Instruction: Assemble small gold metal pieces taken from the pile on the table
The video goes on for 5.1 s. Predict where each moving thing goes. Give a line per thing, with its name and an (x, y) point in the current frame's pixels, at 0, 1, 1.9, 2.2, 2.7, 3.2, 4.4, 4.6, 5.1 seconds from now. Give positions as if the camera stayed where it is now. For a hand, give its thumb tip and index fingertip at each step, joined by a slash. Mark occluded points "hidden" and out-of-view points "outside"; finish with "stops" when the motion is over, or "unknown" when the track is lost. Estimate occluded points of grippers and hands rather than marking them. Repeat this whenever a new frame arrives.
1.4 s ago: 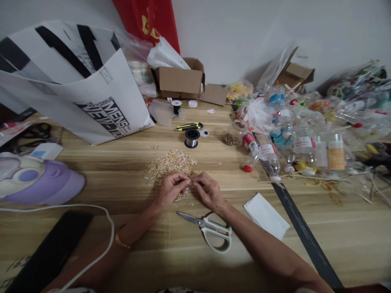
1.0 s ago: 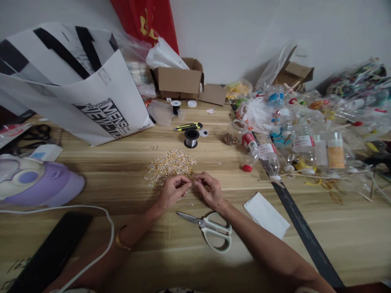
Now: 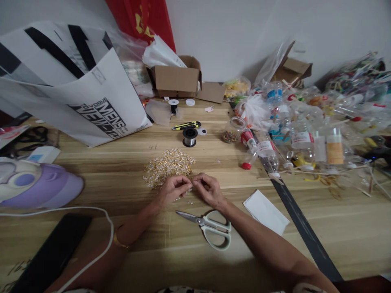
left hand: (194, 186)/(191, 188) (193, 185)/(190, 187) (192, 190)/(194, 190) (192, 191)/(195, 191) (191, 189)/(194, 193) (188, 180)/(185, 186) (190, 187)/(187, 191) (190, 187)/(188, 192) (189, 182)/(187, 189)
right hand: (195, 183)/(193, 185) (194, 184)/(193, 184) (192, 187)/(190, 183) (192, 189)/(191, 186) (193, 190)/(191, 186) (193, 186)/(191, 184) (194, 186)/(191, 186) (193, 188)/(189, 187) (197, 185)/(193, 176)

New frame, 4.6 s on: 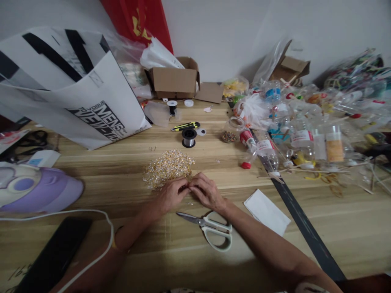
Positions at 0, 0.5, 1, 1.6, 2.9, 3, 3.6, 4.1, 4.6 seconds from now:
left hand: (190, 188)/(188, 193) (189, 183)/(186, 190) (192, 187)/(187, 192) (190, 186)/(190, 190) (188, 184)/(188, 185) stops
right hand: (192, 189)/(189, 188) (197, 186)/(192, 177) (193, 187)/(187, 185) (194, 185)/(191, 186) (192, 189)/(189, 188) (192, 189)/(189, 188) (192, 188)/(190, 187) stops

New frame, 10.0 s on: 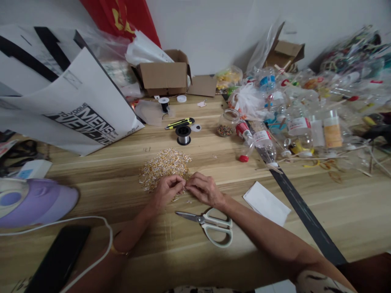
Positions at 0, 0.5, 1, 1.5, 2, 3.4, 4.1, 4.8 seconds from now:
left hand: (187, 183)/(184, 189) (187, 184)/(185, 186) (186, 184)/(187, 185) (186, 184)/(187, 185) (187, 184)/(188, 185) (186, 182)/(184, 183) (185, 181)/(181, 185) (179, 175)/(178, 181)
right hand: (188, 189)/(186, 189) (189, 187)/(187, 187) (189, 182)/(186, 181) (189, 182)/(187, 181) (189, 183)/(187, 183) (189, 182)/(189, 182) (188, 184)/(189, 186) (190, 181)/(191, 184)

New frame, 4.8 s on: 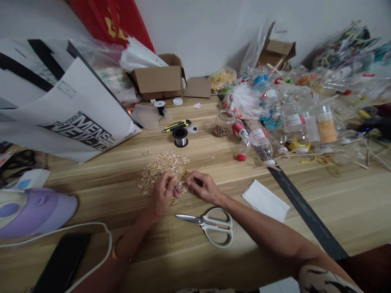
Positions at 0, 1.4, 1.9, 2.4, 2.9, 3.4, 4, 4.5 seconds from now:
left hand: (177, 178)/(176, 183) (183, 183)/(179, 191) (182, 181)/(179, 188) (184, 186)/(183, 184) stops
right hand: (187, 183)/(189, 186) (187, 183)/(189, 185) (189, 184)/(189, 188) (188, 185)/(186, 186) (187, 187)/(186, 187) (186, 189)/(185, 188) (188, 189)/(180, 184) (187, 190)/(184, 188)

